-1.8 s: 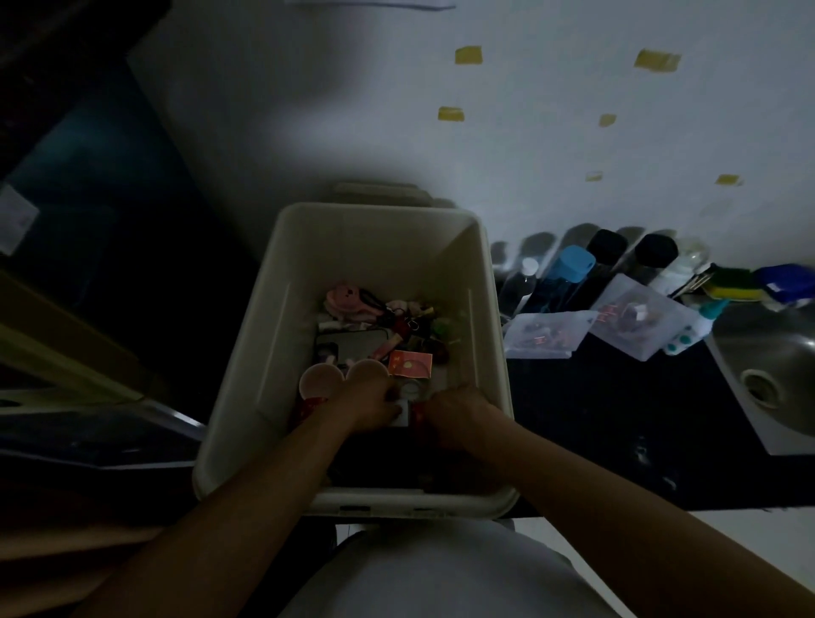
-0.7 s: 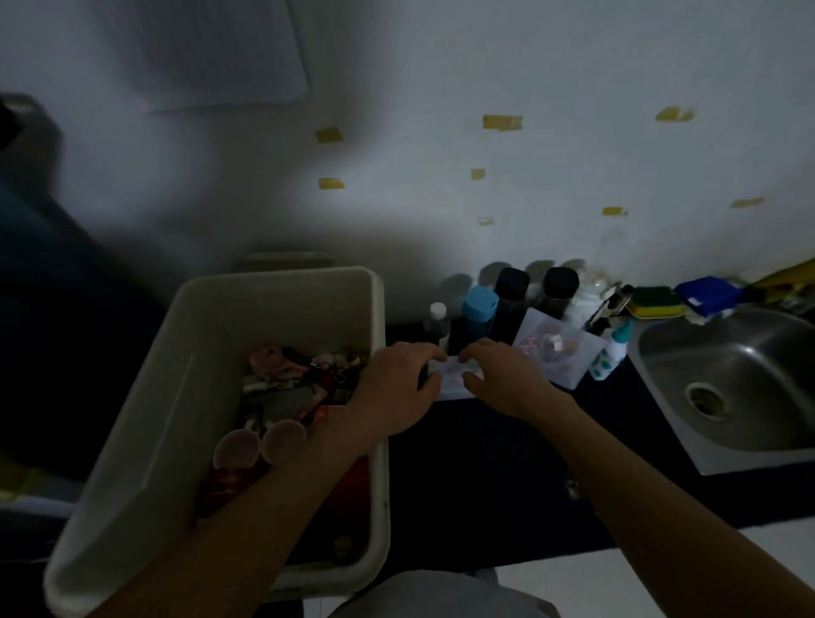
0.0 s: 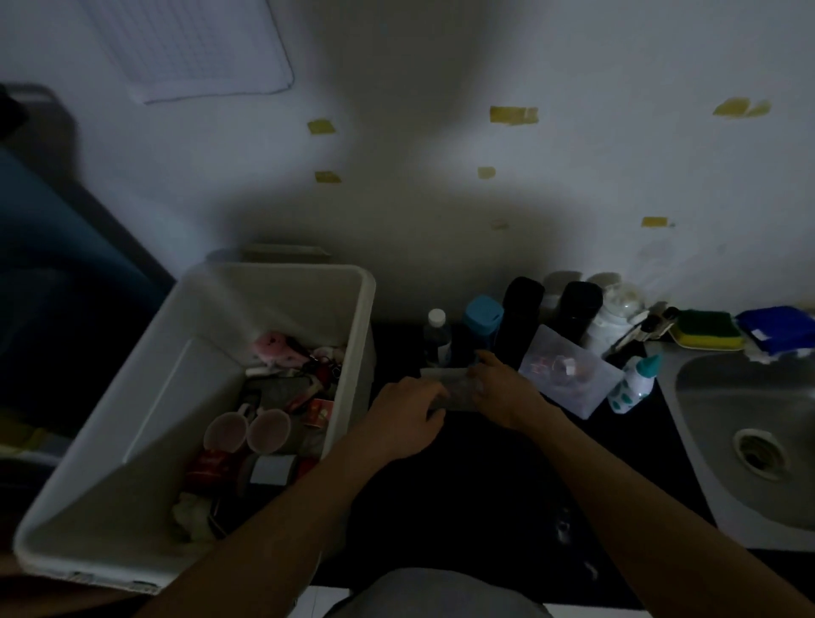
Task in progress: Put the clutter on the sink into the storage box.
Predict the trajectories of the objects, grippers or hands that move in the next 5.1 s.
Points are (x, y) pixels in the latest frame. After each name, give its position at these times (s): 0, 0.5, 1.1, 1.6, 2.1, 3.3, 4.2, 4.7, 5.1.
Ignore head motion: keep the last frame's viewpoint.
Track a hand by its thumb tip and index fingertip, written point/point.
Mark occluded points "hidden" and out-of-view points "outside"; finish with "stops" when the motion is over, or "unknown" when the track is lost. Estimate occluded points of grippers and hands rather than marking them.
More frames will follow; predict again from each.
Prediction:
frosted pouch of binder clips: (453, 389) (477, 389) (468, 389) stops
blue water bottle: (480, 327) (474, 323) (473, 312) (468, 251) (347, 269) (266, 375) (279, 392) (267, 392) (266, 392)
left hand: (446, 408)/(445, 405) (464, 388)/(458, 387) (448, 358)/(455, 349) (456, 300)/(448, 263) (341, 303)/(324, 268) (239, 392)/(247, 351) (265, 405)/(266, 364) (257, 405)/(262, 362) (272, 359)/(275, 318)
right hand: (467, 397)/(470, 384) (479, 331)/(484, 302) (471, 322)/(487, 300) (472, 270)/(501, 228) (332, 283)/(362, 248) (267, 394)/(281, 361) (266, 416)/(299, 389) (265, 413)/(278, 387) (262, 360)/(275, 331)

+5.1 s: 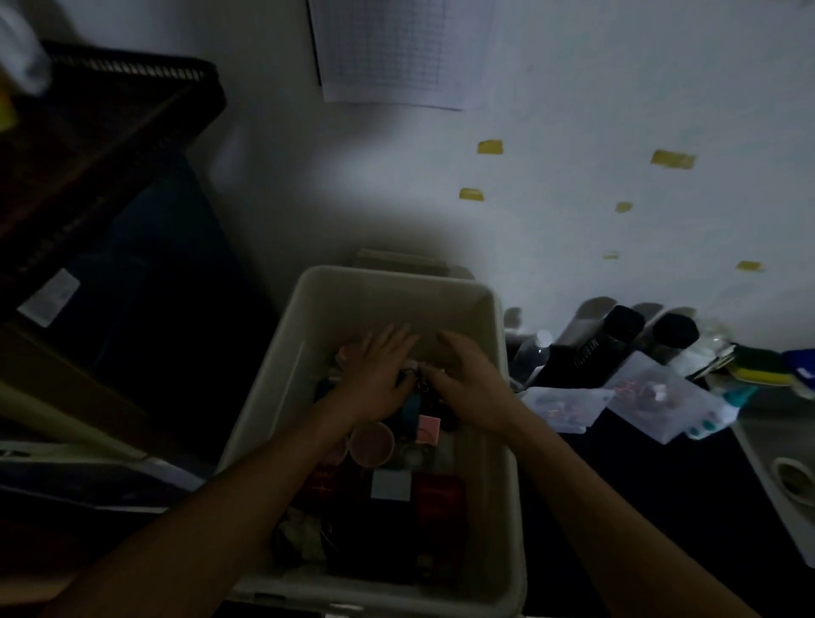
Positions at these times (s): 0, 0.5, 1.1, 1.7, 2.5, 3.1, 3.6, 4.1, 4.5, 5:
black "MY BOTTLE" bottle: (604, 345) (604, 345) (596, 343) (583, 350) (607, 278) (482, 285) (407, 326) (394, 362) (390, 373) (391, 376)
left hand: (416, 371)/(415, 329) (549, 352)/(554, 313) (626, 369)/(625, 336) (621, 375)/(617, 351) (628, 321)/(616, 272) (490, 312)/(483, 278) (397, 355)/(394, 314) (373, 383)/(377, 337) (366, 393)/(376, 348) (373, 390)/(380, 344)
right hand: (433, 372)/(435, 342) (567, 344)/(571, 314) (648, 346)/(642, 322) (625, 346)/(631, 328) (693, 289)/(723, 264) (546, 298)/(573, 273) (447, 339)/(456, 305) (416, 368)/(429, 350) (398, 386)/(394, 370) (393, 399)/(392, 382)

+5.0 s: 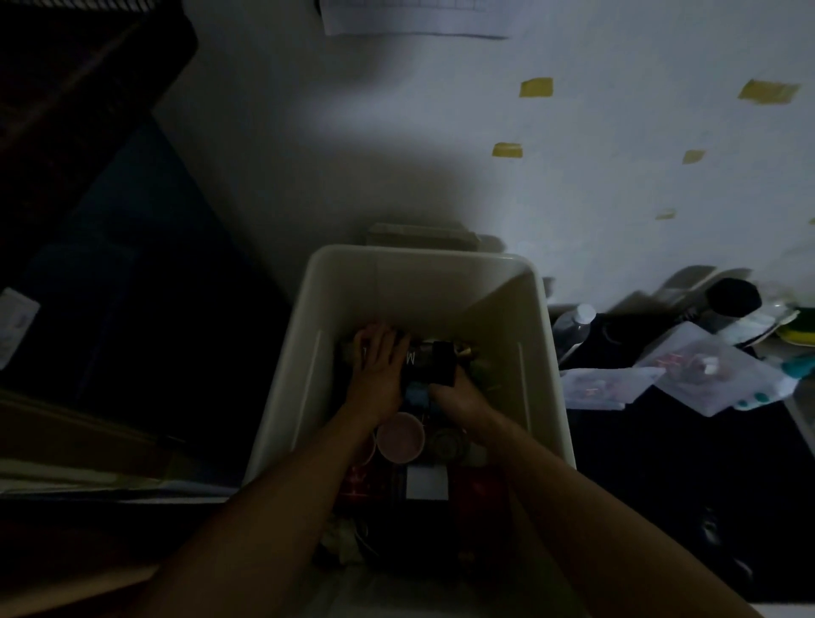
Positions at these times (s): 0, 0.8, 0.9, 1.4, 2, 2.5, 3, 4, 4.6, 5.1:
black "MY BOTTLE" bottle: (415, 361) (408, 359) (411, 357) (434, 355) (433, 356) (437, 361) stops
left hand: (397, 379)/(402, 329) (370, 388)/(386, 330) (376, 384)/(391, 332) (406, 368)/(421, 332) (397, 366)/(396, 333) (405, 388)/(390, 336) (454, 358)/(442, 309) (679, 356)/(671, 319) (621, 370)/(614, 342) (608, 358)/(597, 341)
right hand: (422, 390)/(419, 371) (424, 390)/(430, 364) (429, 387)/(440, 359) (435, 387)/(449, 351) (413, 408)/(418, 379) (424, 402)/(429, 375) (479, 375)/(469, 342) (722, 353)/(707, 326) (645, 368)/(629, 349) (619, 336)/(611, 327)

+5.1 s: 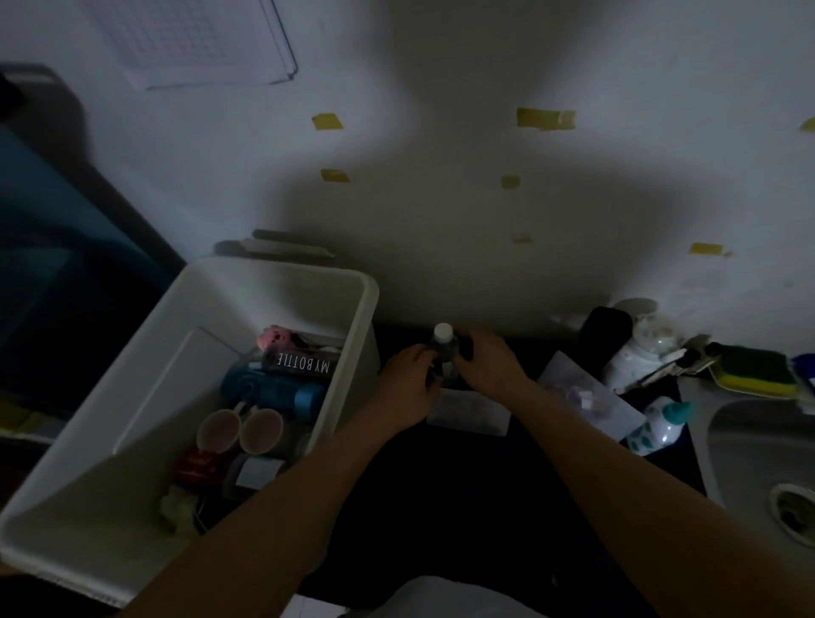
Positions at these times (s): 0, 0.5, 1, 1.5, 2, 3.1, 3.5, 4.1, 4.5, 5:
frosted pouch of binder clips: (469, 412) (464, 410) (466, 361) (364, 319) (231, 339) (195, 504) (188, 504) (180, 505) (170, 484) (170, 484)
left hand: (436, 379)/(438, 360) (450, 406)/(450, 388) (448, 338)/(444, 335) (335, 283)/(331, 287) (191, 306)/(203, 304) (199, 461)/(192, 402) (198, 454)/(211, 434) (196, 462)/(211, 425) (215, 430)/(220, 412) (297, 385)/(308, 369)
right hand: (451, 357)/(455, 348) (477, 397)/(477, 391) (502, 330)/(499, 341) (396, 263)/(395, 259) (247, 299)/(261, 284) (222, 457)/(222, 441) (206, 487)/(245, 427) (202, 498)/(222, 439) (215, 450)/(241, 411) (295, 385)/(307, 355)

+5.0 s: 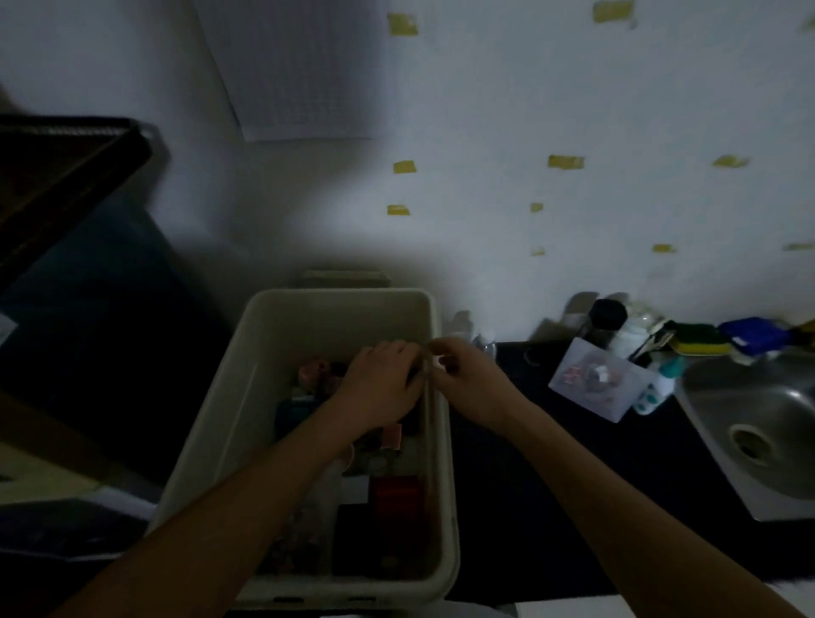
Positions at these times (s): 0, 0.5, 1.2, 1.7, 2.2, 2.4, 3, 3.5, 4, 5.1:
frosted pouch with cable and pink items: (600, 380) (600, 380) (597, 378) (607, 384) (602, 365) (590, 359) (487, 330) (387, 379) (371, 428) (372, 503)
left hand: (425, 371)/(422, 361) (555, 360)/(548, 343) (613, 369)/(603, 367) (605, 373)/(596, 363) (609, 340)/(595, 327) (594, 318)/(580, 317) (480, 273)/(471, 284) (360, 328)/(359, 337) (348, 380)/(346, 387) (365, 464)/(360, 453)
right hand: (430, 369)/(426, 347) (593, 349)/(586, 333) (625, 368)/(631, 353) (647, 367)/(640, 379) (642, 346)/(637, 341) (640, 327)/(633, 324) (508, 276)/(512, 267) (380, 317)/(392, 313) (365, 369)/(383, 372) (382, 458)/(388, 444)

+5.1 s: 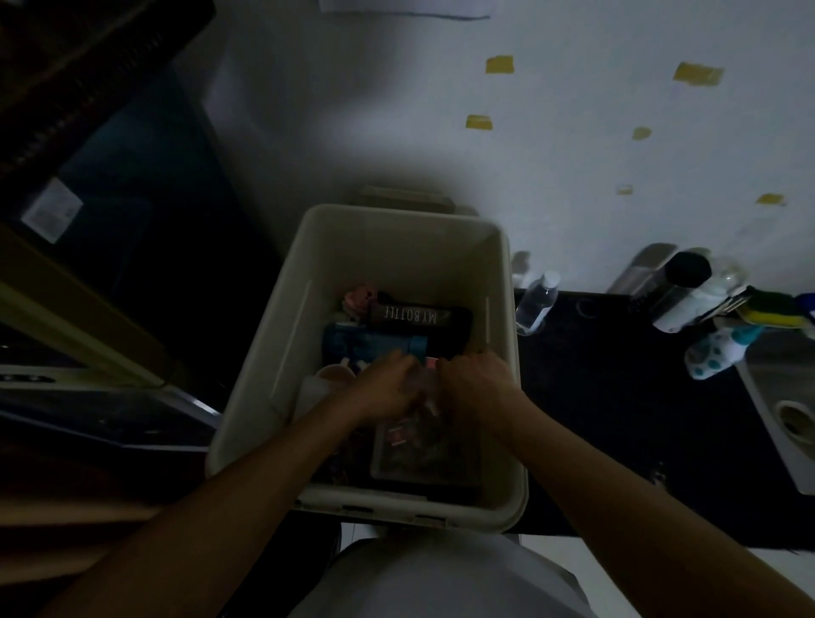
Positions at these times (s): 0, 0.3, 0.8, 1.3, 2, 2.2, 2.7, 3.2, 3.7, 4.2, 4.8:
frosted pouch with cable and pink items: (425, 431) (420, 437) (415, 437) (418, 436) (434, 406) stops
small white bottle with teal cap: (719, 352) (719, 352) (719, 352) (719, 352) (719, 352) (719, 352) (719, 352) (710, 355) (700, 359) (697, 362) (657, 291)
left hand: (420, 394)/(413, 382) (421, 436)/(418, 371) (417, 440)/(412, 368) (420, 414)/(410, 357) (507, 330)/(499, 283) (544, 323)/(538, 275) (633, 331)/(629, 286) (704, 345)/(700, 306) (699, 350)/(697, 315) (698, 357)/(698, 323) (705, 312)/(693, 275)
right hand: (440, 389)/(445, 377) (422, 437)/(430, 375) (420, 458)/(429, 374) (427, 440)/(436, 395) (501, 352)/(496, 313) (546, 337)/(537, 304) (653, 340)/(658, 299) (753, 344)/(754, 314) (742, 343)/(741, 318) (744, 353)/(733, 345) (727, 283)/(725, 263)

